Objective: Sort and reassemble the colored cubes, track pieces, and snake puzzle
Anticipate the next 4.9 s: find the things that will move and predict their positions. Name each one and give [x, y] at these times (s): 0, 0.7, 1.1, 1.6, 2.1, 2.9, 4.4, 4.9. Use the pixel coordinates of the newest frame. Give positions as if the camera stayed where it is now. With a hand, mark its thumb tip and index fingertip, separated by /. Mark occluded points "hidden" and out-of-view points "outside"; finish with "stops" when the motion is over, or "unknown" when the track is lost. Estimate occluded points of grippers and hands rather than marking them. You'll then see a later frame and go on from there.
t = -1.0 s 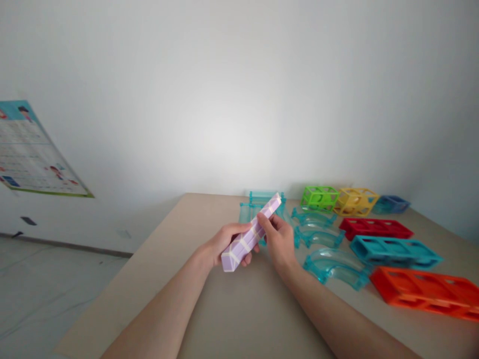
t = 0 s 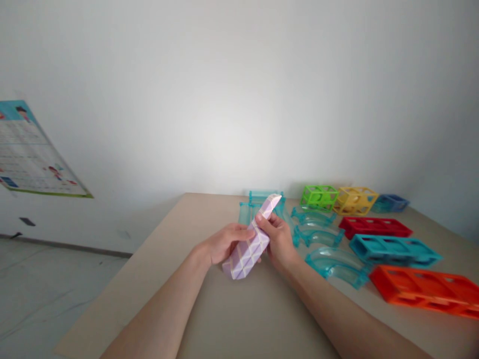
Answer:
purple and white snake puzzle: [251, 244] [246, 240] [255, 240] [245, 237] [246, 235] [242, 240] [248, 214] [249, 214]
left hand: [255, 234]/[260, 242] [251, 224]/[259, 238] [258, 236]/[261, 231] [242, 217]/[262, 234] [243, 214]/[260, 231] [242, 216]/[256, 224] [239, 211]/[248, 214] [246, 212]/[253, 217]
right hand: [259, 215]/[260, 224] [259, 211]/[263, 226] [264, 209]/[266, 226] [266, 214]/[263, 219] [259, 215]/[260, 227] [254, 222]/[261, 224] [265, 210]/[268, 203] [262, 214]/[260, 206]

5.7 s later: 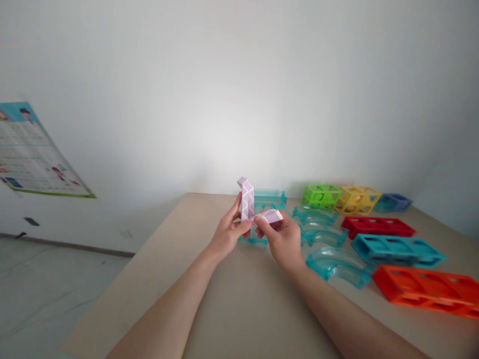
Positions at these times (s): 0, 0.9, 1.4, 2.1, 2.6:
purple and white snake puzzle: [249, 206] [255, 206] [250, 203] [257, 209] [250, 219]
left hand: [254, 223]/[245, 196] [256, 228]/[248, 196] [258, 225]/[246, 199] [256, 222]/[251, 207] [252, 216]/[247, 209]
right hand: [257, 217]/[261, 218] [258, 218]/[260, 218] [256, 221]/[258, 207] [263, 220]/[260, 210] [257, 222]/[256, 210]

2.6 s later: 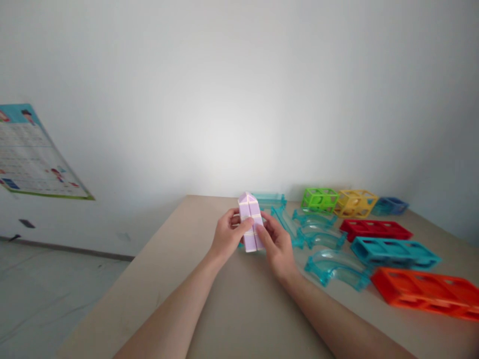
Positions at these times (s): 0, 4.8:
purple and white snake puzzle: [251, 221] [287, 285]
left hand: [254, 219]/[248, 212] [275, 245]/[283, 240]

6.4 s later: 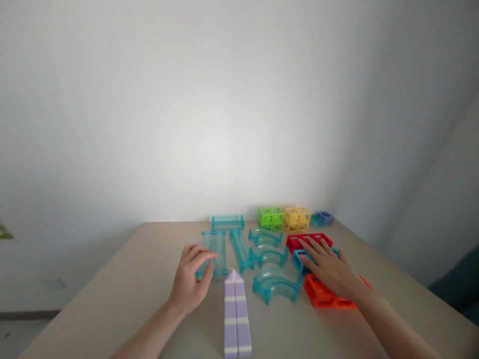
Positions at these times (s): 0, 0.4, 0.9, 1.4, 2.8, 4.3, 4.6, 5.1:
row of orange cubes: [333, 294] [337, 293] [336, 291] [331, 286] [325, 279] [326, 270] stops
row of cyan cubes: [307, 260] [307, 260] [306, 260] [304, 258] [303, 256] [314, 252] stops
block of green cubes: [271, 217] [271, 217] [271, 217] [271, 217] [271, 217] [274, 204] [296, 216] [325, 218]
right hand: [305, 260]/[298, 245] [307, 255]/[304, 242] [314, 254]/[303, 242] [310, 250]/[298, 241] [309, 245]/[306, 244] [278, 202]/[276, 193] [300, 214]/[296, 204] [332, 216]/[321, 207]

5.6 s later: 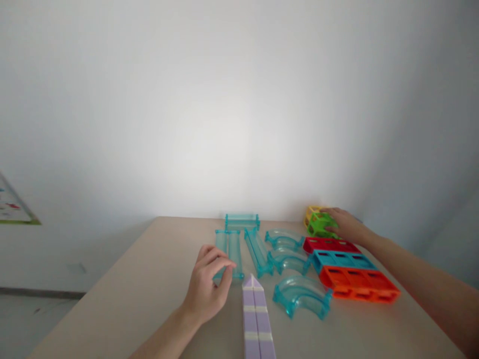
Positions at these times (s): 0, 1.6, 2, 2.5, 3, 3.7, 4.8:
purple and white snake puzzle: [257, 319] [257, 319] [257, 319] [257, 319] [257, 319] [258, 335] [294, 290]
row of orange cubes: [359, 284] [367, 304] [334, 268] [333, 266] [373, 310] outside outside
row of cyan cubes: [344, 262] [336, 272] [314, 248] [317, 247] [345, 278] [374, 318] [426, 356]
row of red cubes: [331, 246] [333, 254] [310, 236] [305, 236] [328, 260] [349, 289] [396, 315]
block of green cubes: [323, 224] [310, 221] [310, 221] [302, 220] [335, 239] [357, 262] [374, 275]
block of yellow cubes: [312, 216] [312, 216] [312, 216] [298, 211] [332, 231] [367, 257] [435, 279]
left hand: [231, 266]/[237, 270] [230, 264]/[235, 269] [229, 262]/[234, 268] [228, 262]/[233, 268] [236, 277]/[243, 274] [261, 327]/[268, 291] outside
right hand: [326, 226]/[318, 213] [339, 259]/[339, 244] [316, 232]/[326, 215] [298, 220]/[298, 207] [329, 241]/[333, 224] [349, 264]/[352, 243] [370, 277]/[365, 250]

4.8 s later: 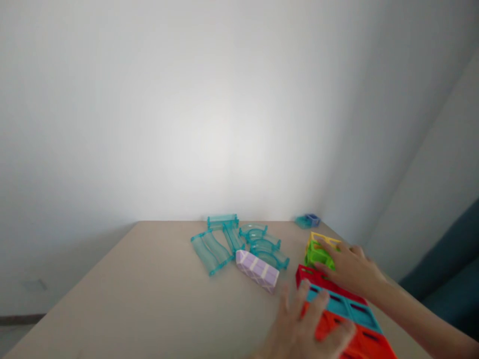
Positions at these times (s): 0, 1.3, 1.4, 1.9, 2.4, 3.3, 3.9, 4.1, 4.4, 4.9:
row of orange cubes: [352, 341] [125, 333] [116, 333] [136, 335] [136, 335] [136, 335] [136, 335] [136, 335] [136, 335] [154, 343]
row of cyan cubes: [343, 307] [156, 322] [149, 317] [159, 310] [159, 310] [159, 310] [159, 310] [159, 310] [159, 310] [168, 306]
row of red cubes: [328, 282] [179, 307] [167, 297] [165, 280] [165, 280] [165, 280] [165, 280] [165, 280] [165, 280] [172, 280]
block of green cubes: [320, 258] [223, 297] [216, 279] [220, 263] [224, 254] [218, 258] [217, 260] [218, 260] [217, 262] [225, 257]
block of yellow cubes: [323, 242] [246, 315] [200, 318] [217, 294] [220, 284] [205, 283] [213, 288] [215, 288] [218, 291] [219, 282]
single yellow cube: hidden hidden hidden hidden [200, 268] [178, 252] [142, 233] stops
left hand: [332, 354]/[338, 318] [112, 344]/[138, 320] [109, 351]/[132, 322] [199, 320]/[210, 256] [201, 269]/[213, 252] [181, 245]/[186, 244] [149, 238]/[142, 232] [151, 237]/[141, 229] [164, 256]/[170, 247] [179, 270]/[173, 274]
right hand: [318, 260]/[316, 240] [195, 330]/[189, 342] [188, 303]/[180, 315] [223, 310]/[230, 250] [227, 289]/[227, 255] [208, 290]/[208, 290] [216, 295]/[216, 299] [218, 295]/[215, 297] [222, 300]/[219, 302] [225, 289]/[220, 292]

